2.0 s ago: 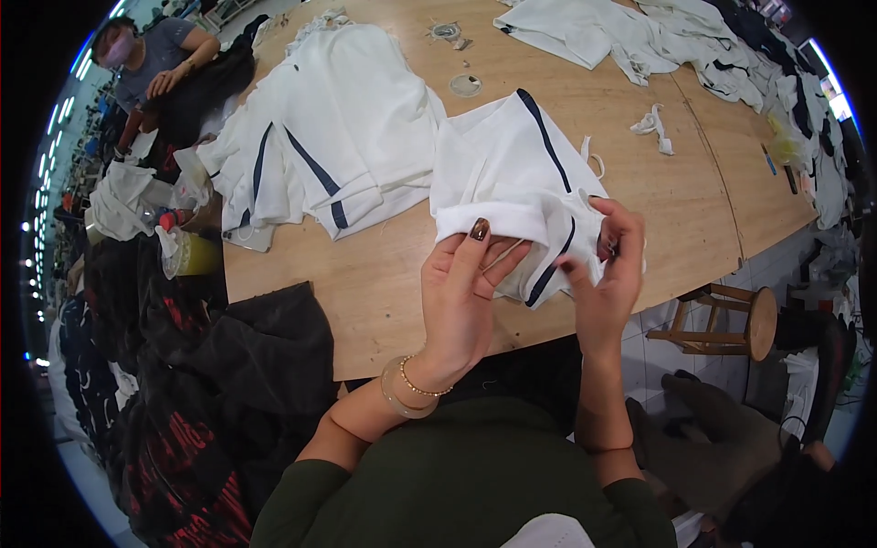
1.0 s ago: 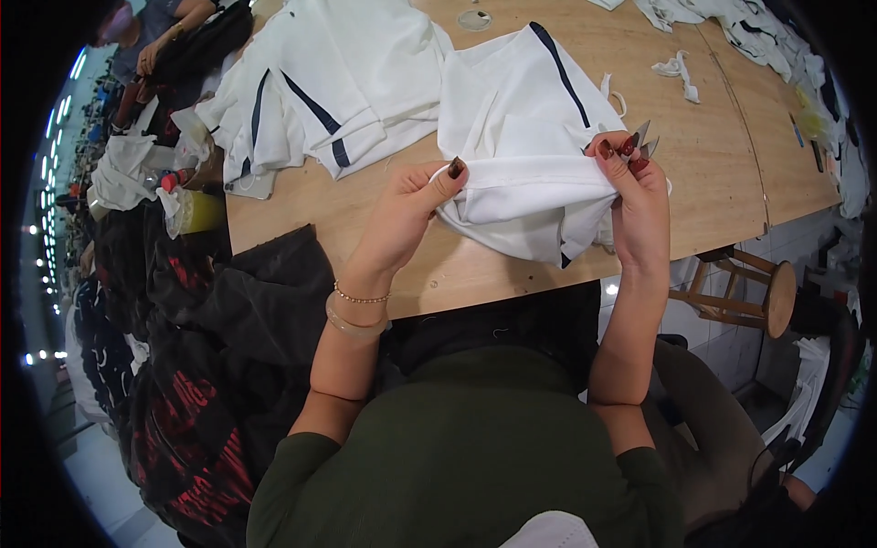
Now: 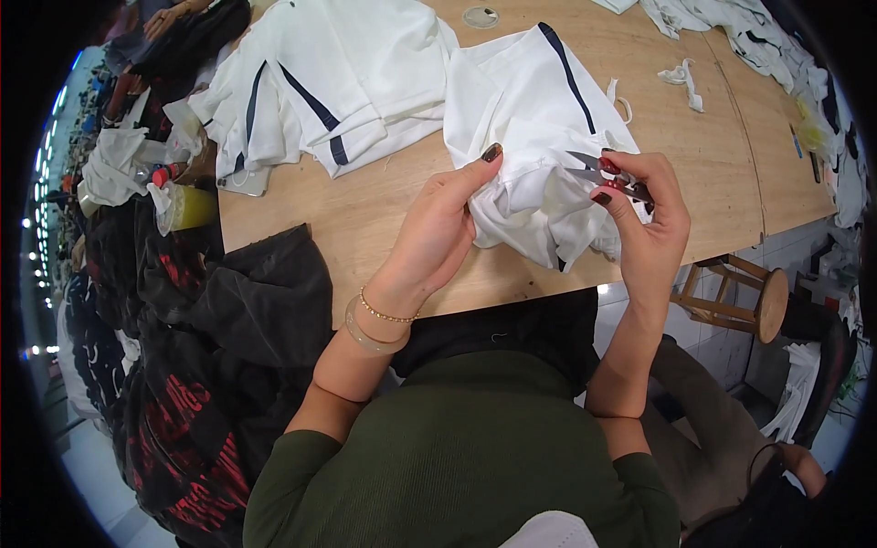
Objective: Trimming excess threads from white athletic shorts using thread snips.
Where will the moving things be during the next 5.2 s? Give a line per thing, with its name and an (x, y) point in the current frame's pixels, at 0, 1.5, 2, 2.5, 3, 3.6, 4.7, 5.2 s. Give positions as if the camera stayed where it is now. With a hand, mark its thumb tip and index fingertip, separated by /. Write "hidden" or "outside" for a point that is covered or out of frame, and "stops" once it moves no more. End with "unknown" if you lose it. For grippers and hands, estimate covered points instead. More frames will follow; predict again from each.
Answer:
white shorts with navy stripes: (534, 144) (518, 155) (527, 153) hidden (522, 91) (512, 151) (500, 161) (512, 155)
red-handled thread snips: (607, 175) (661, 209) (689, 218) (726, 176) (760, 128) (664, 230) (671, 196) (697, 214)
left hand: (487, 152)/(524, 167) (337, 174)/(333, 171) (401, 213)/(407, 201) unknown
right hand: (592, 189)/(607, 161) (649, 208)/(647, 212) (676, 219)/(676, 211) unknown

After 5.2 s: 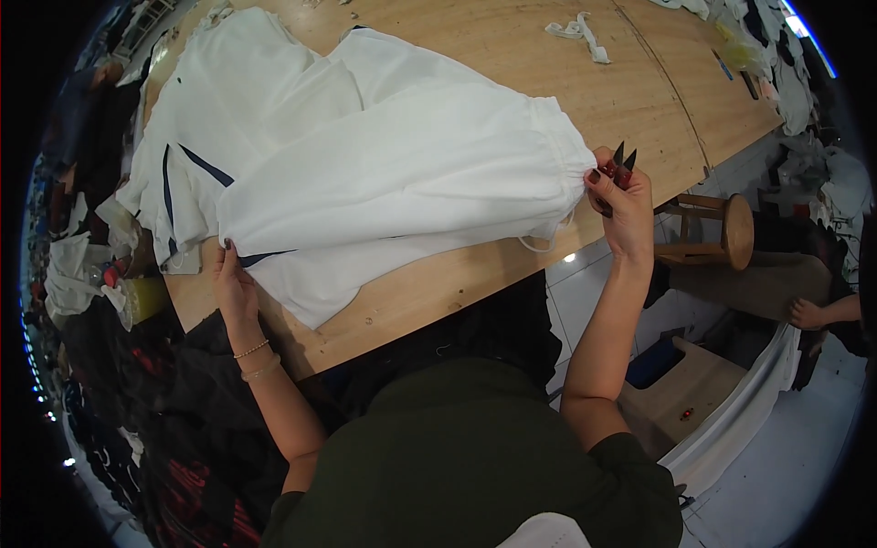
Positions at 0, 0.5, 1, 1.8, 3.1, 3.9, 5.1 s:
red-handled thread snips: (617, 173) (578, 174) (556, 182) (542, 229) (554, 227) (569, 193) (464, 192)
left hand: (230, 245)/(231, 234) (492, 224)/(495, 190) (488, 202)/(492, 196) (492, 200)/(489, 199) (501, 218)/(496, 177) (520, 256)/(531, 210) (416, 217)/(411, 211)
right hand: (588, 171)/(588, 162) (539, 180)/(542, 173) (524, 187)/(525, 184) (528, 231)/(554, 227) (546, 231)/(564, 226) (568, 195)/(568, 189) (461, 194)/(467, 187)

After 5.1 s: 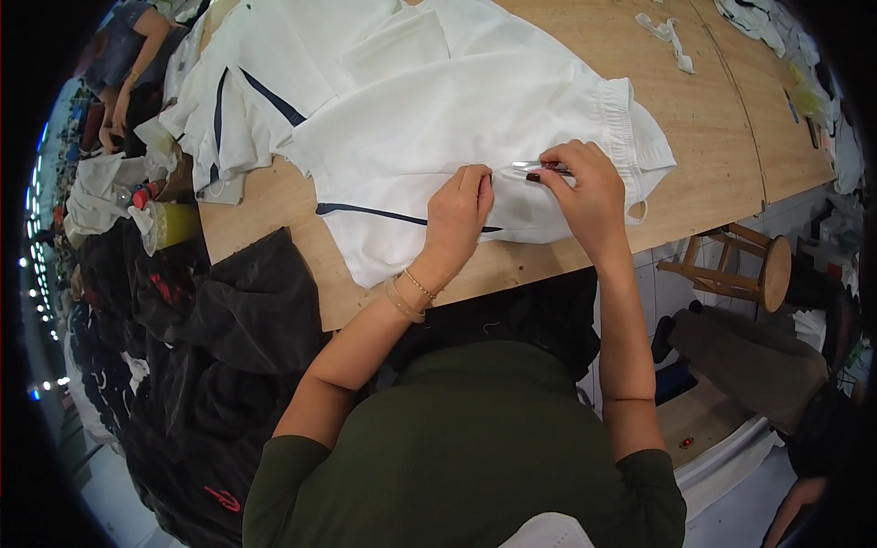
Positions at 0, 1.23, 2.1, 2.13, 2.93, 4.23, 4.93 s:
white shorts with navy stripes: (473, 144) (451, 141) (516, 129) (527, 126) (529, 140) (498, 113) (507, 109)
red-handled thread snips: (545, 167) (589, 171) (747, 145) (757, 152) (674, 266) (606, 182) (618, 195)
left hand: (487, 184)/(484, 176) (326, 200)/(330, 203) (413, 202)/(411, 183) (410, 195)/(409, 176) (457, 219)/(481, 213) (483, 170)/(499, 168) (479, 162)/(500, 145)
right hand: (542, 169)/(549, 163) (559, 155)/(567, 173) (710, 114)/(707, 112) (719, 120)/(717, 118) (662, 291)/(663, 288) (558, 196)/(577, 156) (589, 200)/(607, 165)

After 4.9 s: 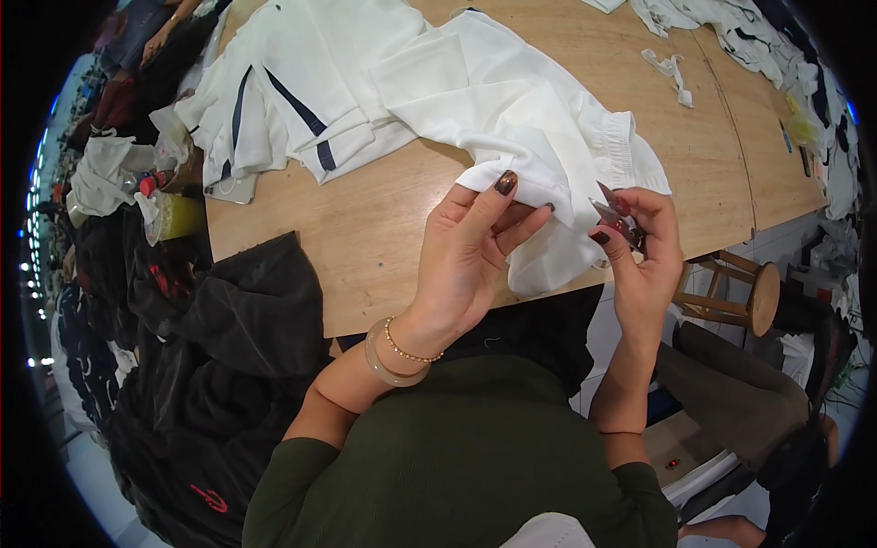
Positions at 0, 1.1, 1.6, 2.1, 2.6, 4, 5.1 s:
white shorts with navy stripes: (528, 137) (526, 136) (529, 132) (528, 150) (527, 149) (617, 98) (567, 77)
red-handled thread snips: (619, 219) (606, 205) (590, 217) (634, 185) (626, 175) (784, 125) hidden
left hand: (500, 183)/(518, 169) (511, 185)/(527, 173) (521, 223)/(525, 197) (494, 183)/(504, 191) (496, 188)/(508, 194) outside (351, 80)/(359, 71)
right hand: (594, 223)/(611, 192) (588, 217)/(611, 196) (562, 219)/(571, 198) (607, 188)/(598, 182) (600, 181)/(592, 176) (776, 115)/(771, 110) unknown

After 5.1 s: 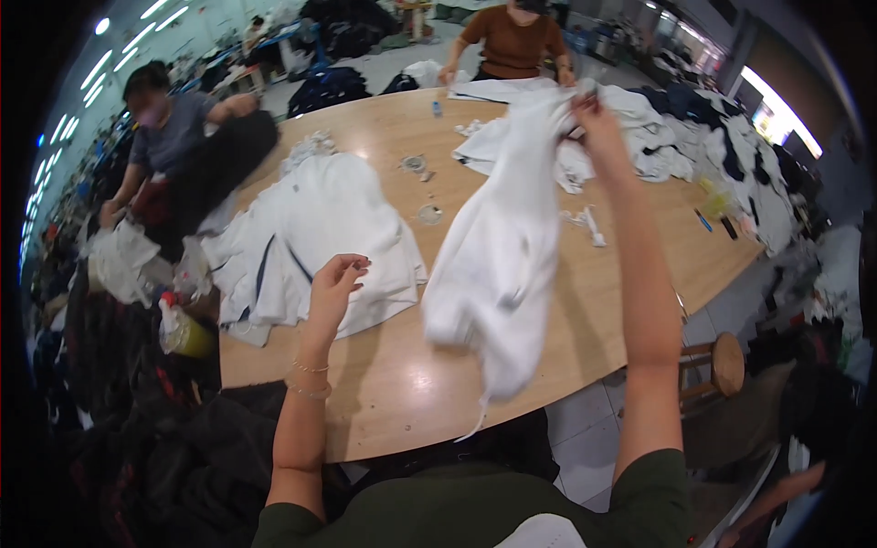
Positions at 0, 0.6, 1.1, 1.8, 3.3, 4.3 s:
white shorts with navy stripes: (504, 253) (525, 148) stops
red-handled thread snips: (581, 110) (573, 151) (558, 297) (519, 333) (388, 317) hidden
white shorts with navy stripes: (349, 226) (342, 230) (344, 235) (422, 372) (431, 394) (460, 348)
left hand: (356, 265)/(360, 259) (348, 274)/(336, 278) (338, 268)/(330, 279) (415, 382)/(417, 368) (432, 441)/(431, 430) (222, 345)/(225, 333)
right hand: (572, 102)/(566, 104) (565, 160)/(554, 155) (546, 300)/(536, 296) (500, 343)/(490, 335) (410, 319)/(396, 324) (692, 237)/(680, 210)

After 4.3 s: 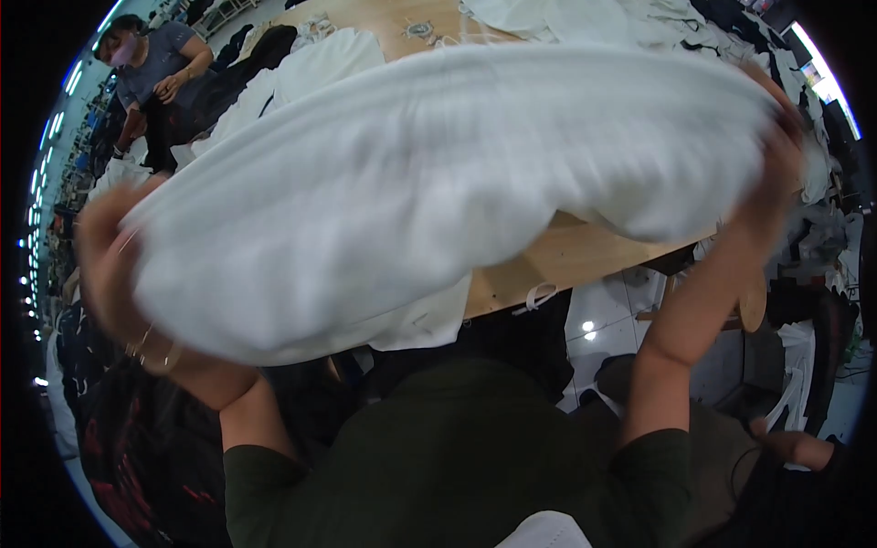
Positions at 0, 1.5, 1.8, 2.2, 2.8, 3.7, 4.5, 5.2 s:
red-handled thread snips: hidden (517, 181) (533, 185) (553, 187) (533, 212) (525, 214) (527, 215) (555, 188)
white shorts with navy stripes: (438, 192) (474, 274) (464, 261) (470, 260) stops
left hand: (161, 232)/(172, 221) (451, 225)/(442, 227) (447, 203)/(447, 188) (470, 207)/(467, 181) (470, 217)/(472, 168) (474, 220)/(478, 172) (471, 229)/(470, 161) (467, 237)/(475, 172)
right hand: (745, 115)/(730, 80) (495, 185)/(483, 183) (501, 185)/(495, 182) (524, 192)/(527, 194) (527, 221)/(545, 208) (518, 224)/(539, 212) (511, 218)/(510, 197) (537, 190)/(535, 184)

